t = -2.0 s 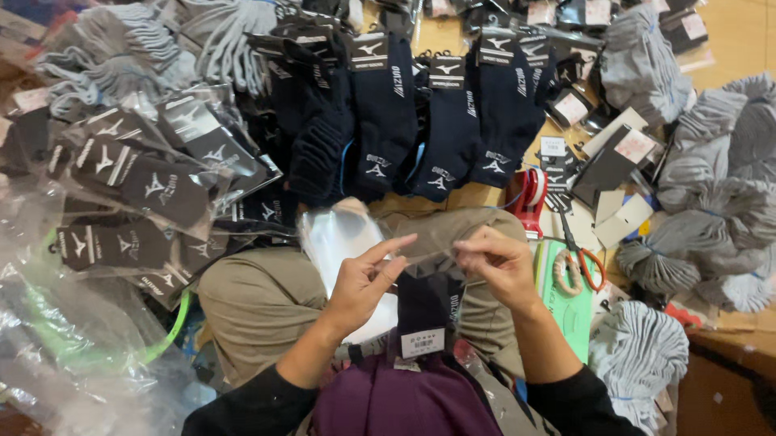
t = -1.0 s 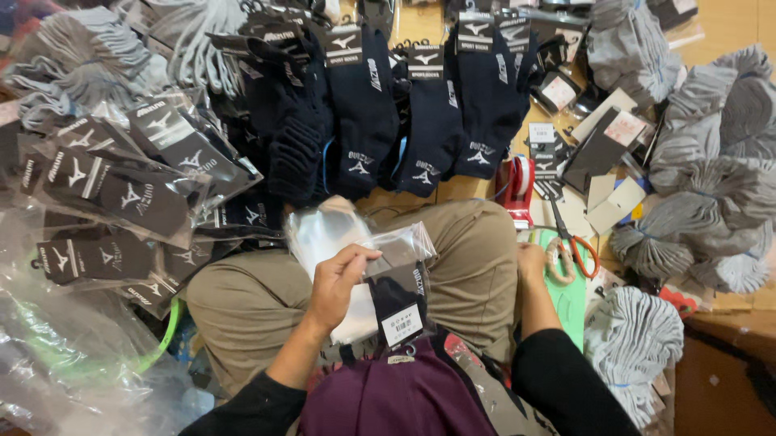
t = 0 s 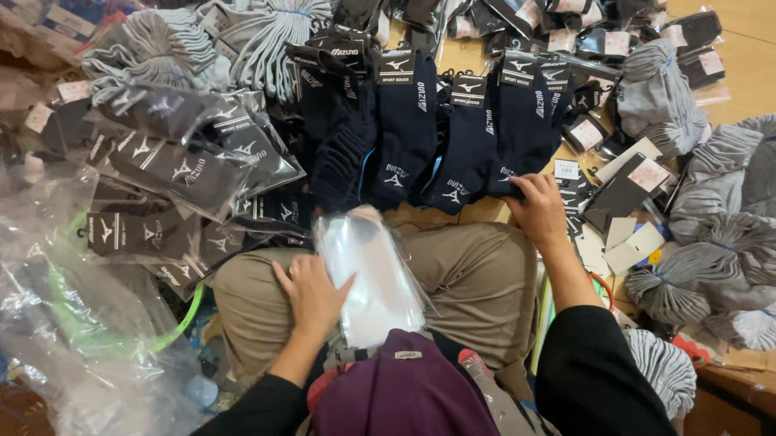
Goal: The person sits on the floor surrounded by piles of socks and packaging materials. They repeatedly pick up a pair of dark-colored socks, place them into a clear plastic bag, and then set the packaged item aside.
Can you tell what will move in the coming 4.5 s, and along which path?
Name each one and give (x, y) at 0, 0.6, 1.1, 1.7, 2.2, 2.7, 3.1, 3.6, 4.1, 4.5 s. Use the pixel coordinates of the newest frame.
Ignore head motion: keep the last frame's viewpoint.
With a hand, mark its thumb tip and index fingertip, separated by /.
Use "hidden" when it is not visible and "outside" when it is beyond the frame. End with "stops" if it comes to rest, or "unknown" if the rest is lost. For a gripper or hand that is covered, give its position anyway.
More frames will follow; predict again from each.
pair of navy socks with header card: (521, 125) (500, 167) (501, 163) (407, 270) (390, 259) (363, 226) (386, 216) (369, 266) (394, 308) (443, 271)
clear plastic bag: (370, 276) (371, 277) (373, 278) (308, 198) (334, 156) (338, 184) (365, 203) (360, 276) (385, 320) (438, 281)
left hand: (352, 283)/(325, 273) (337, 282)/(322, 287) (350, 252)/(355, 255) (313, 195)/(327, 199) (334, 217)/(395, 195) (342, 225)/(371, 203) (374, 232)/(415, 251) (367, 236)/(365, 227) (408, 283)/(411, 267) (424, 312)/(418, 304)
right hand: (507, 201)/(512, 183) (514, 180)/(514, 184) (496, 183)/(520, 170) (424, 285)/(408, 261) (398, 266)/(403, 249) (391, 288)/(357, 252) (428, 287)/(417, 277) (379, 361)/(386, 355) (411, 240)/(414, 238) (491, 199)/(493, 204)

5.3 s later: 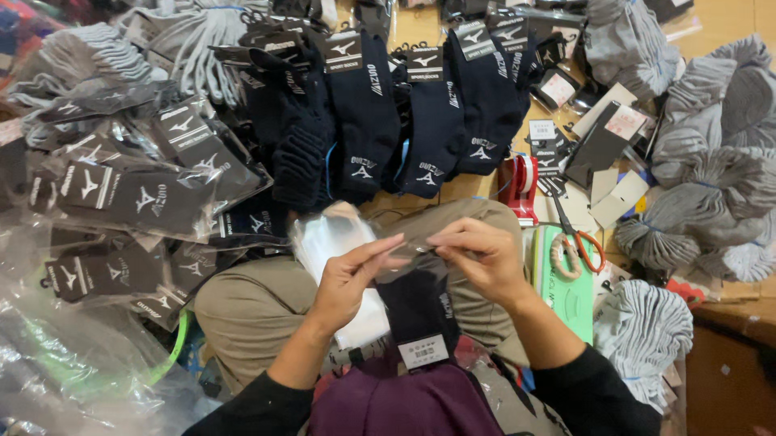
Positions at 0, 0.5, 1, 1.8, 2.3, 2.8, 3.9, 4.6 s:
pair of navy socks with header card: (418, 309) (413, 312) (411, 305) (106, 145) stops
clear plastic bag: (417, 303) (412, 304) (410, 298) (106, 145) stops
pair of navy socks with header card: (430, 121) (430, 121) (430, 121) (430, 121) (423, 120) (430, 146) (343, 301) (333, 221)
clear plastic bag: (337, 266) (337, 266) (337, 266) (337, 266) (337, 266) (337, 282) (285, 266) (273, 196)
left hand: (385, 263)/(402, 248) (375, 271)/(397, 267) (386, 274)/(392, 264) (231, 242)/(200, 226) (322, 278)/(315, 285) (337, 313)/(332, 319) (305, 238)/(322, 219) (341, 254)/(368, 223)
right hand: (439, 254)/(432, 252) (524, 222)/(524, 217) (527, 246)/(528, 249) (433, 197)/(437, 177) (427, 187)/(426, 178) (443, 160)/(456, 173) (378, 297)/(353, 276) (378, 279)/(350, 248)

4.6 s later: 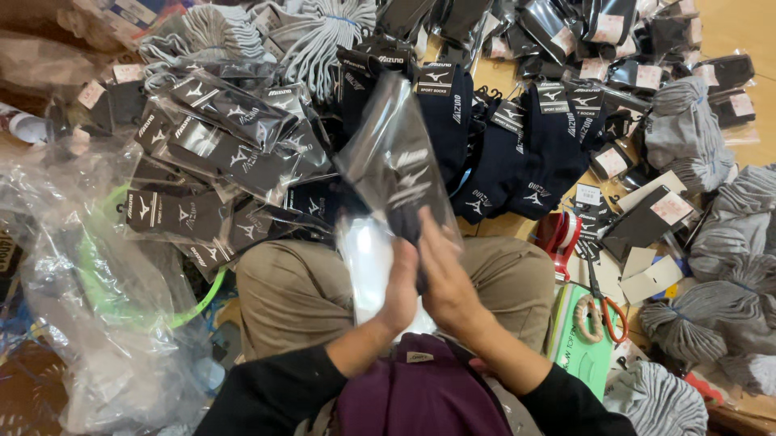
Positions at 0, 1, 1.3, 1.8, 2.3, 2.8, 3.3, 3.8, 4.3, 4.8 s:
pair of navy socks with header card: (415, 212) (425, 259) (383, 268) (403, 298) (480, 271) (456, 314) (439, 311) (435, 311) (423, 300) (198, 148)
clear plastic bag: (398, 170) (424, 259) (383, 270) (402, 305) (476, 275) (459, 300) (442, 304) (436, 306) (425, 295) (198, 148)
left hand: (405, 245)/(432, 226) (386, 241)/(420, 245) (383, 230)/(381, 228) (421, 269)/(417, 242) (436, 326)/(436, 331) (427, 293)/(424, 252) (414, 276)/(440, 276) (409, 278)/(430, 276) (417, 279)/(416, 243) (362, 278)/(343, 266)
right hand: (427, 279)/(416, 242) (483, 348)/(496, 329) (394, 355)/(390, 351) (430, 265)/(436, 255) (534, 198)/(531, 201) (497, 288)/(489, 263) (554, 258)/(554, 252) (541, 290)/(540, 295) (443, 287)/(465, 284) (531, 217)/(536, 201)

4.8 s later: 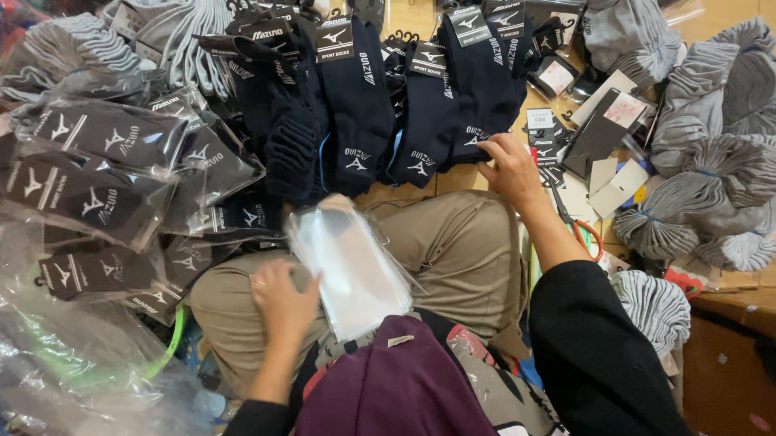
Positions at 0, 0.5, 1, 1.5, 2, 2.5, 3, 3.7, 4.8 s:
pair of navy socks with header card: (480, 85) (465, 125) (457, 130) (335, 280) (313, 235) (305, 238) (387, 291) (333, 310) (389, 317)
clear plastic bag: (349, 269) (343, 271) (336, 278) (286, 253) (261, 190) (263, 204) (390, 294) (324, 335) (386, 312)
left hand: (316, 278)/(293, 272) (304, 271)/(302, 279) (314, 261)/(324, 252) (297, 209)/(309, 209) (308, 225)/(339, 200) (332, 234)/(348, 220) (330, 251)/(386, 258) (358, 265)/(347, 234) (376, 264)/(392, 249)
right hand: (477, 164)/(477, 147) (482, 134)/(486, 137) (459, 145)/(486, 135) (369, 287)/(353, 256) (354, 288)/(329, 252) (368, 283)/(332, 259) (454, 334)/(437, 328) (366, 259)/(365, 234) (419, 256)/(410, 251)

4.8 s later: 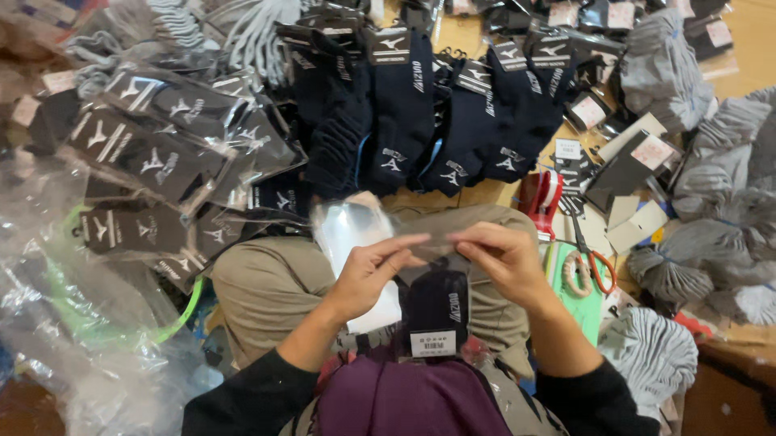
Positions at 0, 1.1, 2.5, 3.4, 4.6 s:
pair of navy socks with header card: (433, 303) (417, 305) (423, 304) (229, 169) (180, 152)
clear plastic bag: (433, 297) (417, 298) (423, 296) (229, 169) (180, 152)
clear plastic bag: (354, 248) (354, 248) (354, 248) (354, 248) (367, 263)
left hand: (412, 258)/(428, 247) (377, 260)/(394, 261) (394, 262)/(403, 260) (260, 228)/(221, 210) (344, 271)/(357, 270)
right hand: (455, 256)/(446, 250) (549, 217)/(553, 221) (531, 248)/(536, 257) (444, 201)/(445, 192) (473, 140)/(489, 138)

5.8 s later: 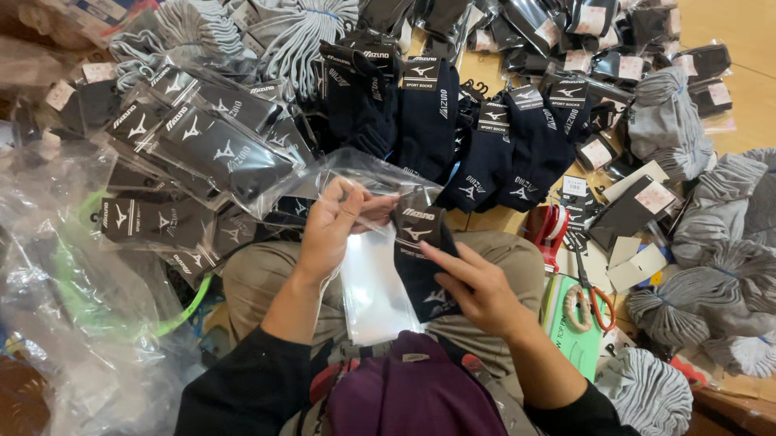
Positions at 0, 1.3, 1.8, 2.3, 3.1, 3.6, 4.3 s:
pair of navy socks with header card: (427, 260) (407, 222) (403, 231) (388, 311) (404, 308) (447, 289) (429, 267)
clear plastic bag: (364, 212) (405, 225) (415, 239) (393, 315) (405, 315) (444, 294) (421, 288)
left hand: (357, 193)/(364, 201) (416, 253)/(411, 229) (366, 212)/(394, 222) (413, 272)/(409, 242) (429, 283)/(417, 263) (442, 318)/(435, 299) (418, 298)/(421, 308)
right hand: (441, 283)/(427, 257) (415, 281)/(394, 245) (423, 323)/(412, 332) (423, 290)/(417, 242) (434, 257)/(438, 264) (492, 235)/(492, 245) (468, 311)/(448, 276)

